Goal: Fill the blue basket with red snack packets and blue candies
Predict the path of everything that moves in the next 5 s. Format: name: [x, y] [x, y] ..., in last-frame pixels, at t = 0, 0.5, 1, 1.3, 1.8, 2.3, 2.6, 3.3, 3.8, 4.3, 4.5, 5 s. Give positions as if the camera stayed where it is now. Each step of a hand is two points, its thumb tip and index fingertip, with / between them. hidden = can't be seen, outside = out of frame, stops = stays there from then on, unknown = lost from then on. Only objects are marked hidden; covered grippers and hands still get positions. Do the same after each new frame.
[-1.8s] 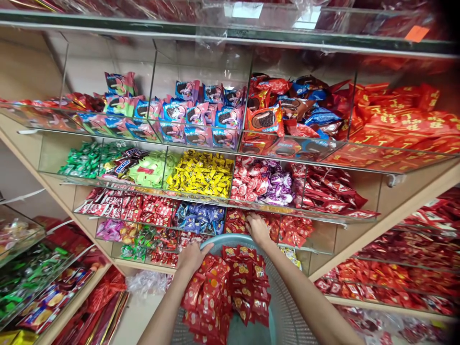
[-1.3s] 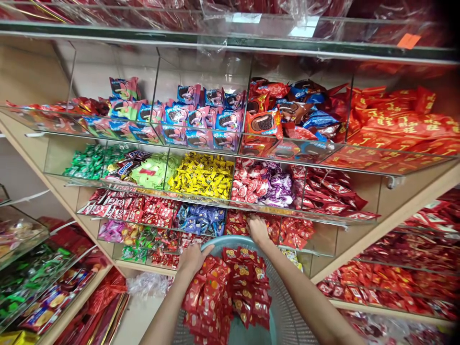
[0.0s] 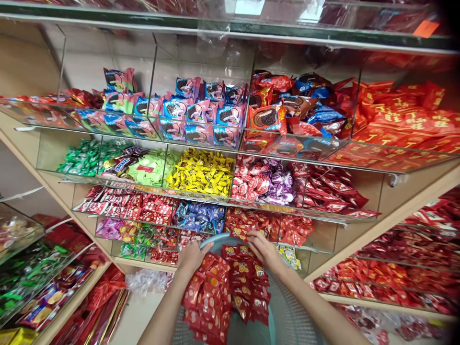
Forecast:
blue plastic basket: [243, 301] [244, 302] [243, 297] [244, 292] [239, 290] [237, 289] [238, 288] [240, 294] [241, 302] [241, 301] [241, 300] [240, 296]
red snack packet: [251, 241] [244, 249] [230, 252] [226, 252] hidden hidden hidden hidden hidden hidden hidden hidden
red snack packet: hidden hidden hidden hidden hidden [232, 224] [243, 231] [248, 241] [248, 260] [256, 255] [253, 255] [253, 253]
right hand: [252, 244]/[245, 241] [251, 251]/[245, 249] [238, 243]/[235, 243] [223, 244]/[223, 242] [231, 226]/[237, 223] [235, 226]/[237, 221] [244, 226]/[242, 226] [254, 242]/[253, 241] [248, 263]/[249, 258] [264, 257]/[265, 250] [259, 254]/[263, 250] [260, 247]/[263, 247]

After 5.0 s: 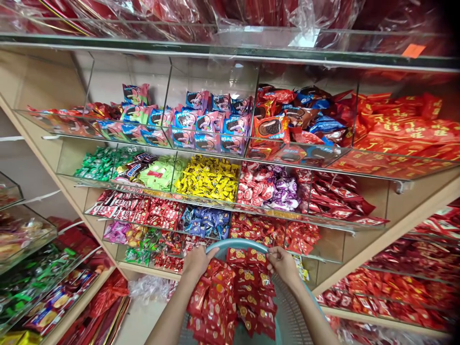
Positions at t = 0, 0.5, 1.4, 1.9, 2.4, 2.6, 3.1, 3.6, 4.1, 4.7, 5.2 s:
blue plastic basket: [246, 304] [249, 296] [250, 288] [251, 296] [249, 308] [251, 311] [250, 313] [250, 313] [250, 314] [247, 305] [250, 310]
red snack packet: hidden hidden hidden [261, 224] [261, 254] [259, 255] [251, 265] [253, 260] [253, 258] hidden hidden
right hand: [265, 254]/[269, 254] [248, 258]/[248, 250] [259, 225]/[251, 212] [261, 223]/[255, 216] [266, 250]/[259, 248] [267, 250]/[254, 251] [251, 275]/[246, 255] [249, 284]/[242, 271] [247, 282]/[245, 275] [247, 236]/[243, 229] [241, 227]/[235, 221]

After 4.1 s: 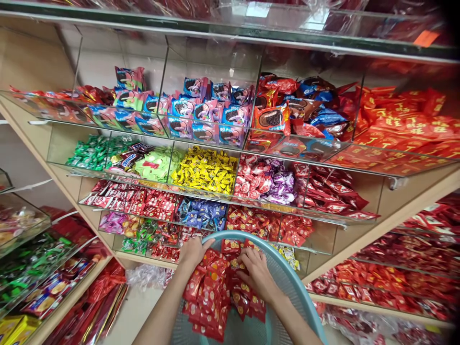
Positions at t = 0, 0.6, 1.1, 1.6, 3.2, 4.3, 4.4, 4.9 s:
blue plastic basket: [243, 300] [240, 292] [243, 296] [246, 303] [244, 312] [246, 302] [245, 306] [245, 307]
right hand: [241, 271]/[239, 265] [243, 228]/[238, 221] [237, 219]/[231, 214] [240, 223]/[238, 211] [272, 307]/[265, 295] [266, 306]/[267, 292] [267, 307]/[268, 294] [269, 303]/[268, 295]

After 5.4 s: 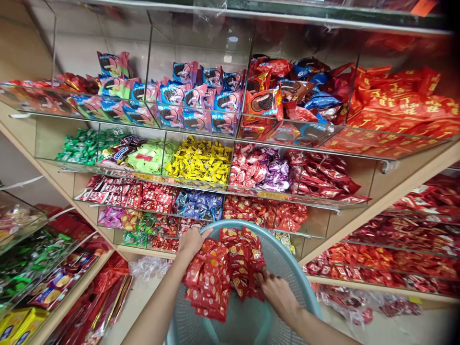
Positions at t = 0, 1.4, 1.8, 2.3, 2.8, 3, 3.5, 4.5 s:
blue plastic basket: [242, 293] [243, 289] [240, 277] [234, 261] [233, 259] [233, 260] [236, 261] [244, 287]
left hand: [211, 229]/[200, 234] [211, 229]/[200, 236] [210, 230]/[199, 236] [209, 232]/[199, 237] [216, 228]/[204, 232] [219, 225]/[207, 231] stops

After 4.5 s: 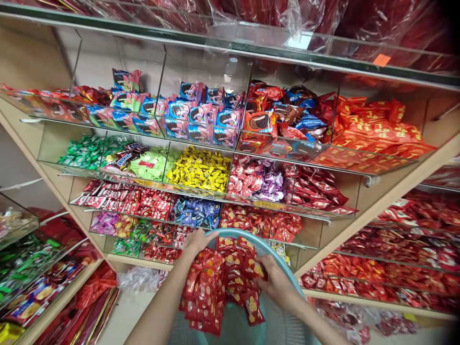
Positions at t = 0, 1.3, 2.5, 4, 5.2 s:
blue plastic basket: [240, 297] [241, 304] [240, 307] [240, 308] [239, 299]
red snack packet: [254, 269] [252, 299] [259, 289] [260, 286] [262, 291]
right hand: [260, 277]/[255, 260] [257, 328]/[248, 294] [261, 288]/[264, 275] [264, 281]/[266, 277] [267, 296]/[261, 277]

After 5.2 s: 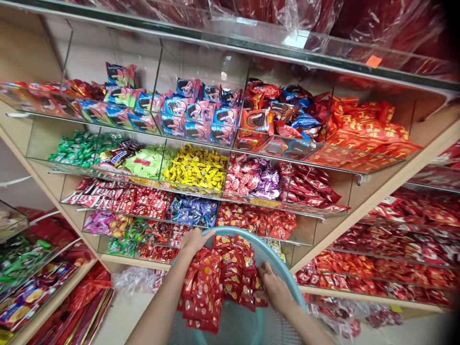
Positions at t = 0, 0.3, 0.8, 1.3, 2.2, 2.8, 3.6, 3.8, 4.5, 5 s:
blue plastic basket: [236, 295] [233, 284] [226, 272] [226, 272] [235, 300] [236, 297] [237, 299] [236, 298] [236, 299] [237, 295]
right hand: [263, 291]/[257, 273] [266, 302]/[257, 274] [230, 216]/[234, 212] [225, 216]/[229, 213] [269, 288]/[270, 278] [261, 279]/[264, 268] [263, 283]/[264, 269] [261, 279]/[263, 269] [264, 324]/[255, 312] [263, 236]/[259, 239]

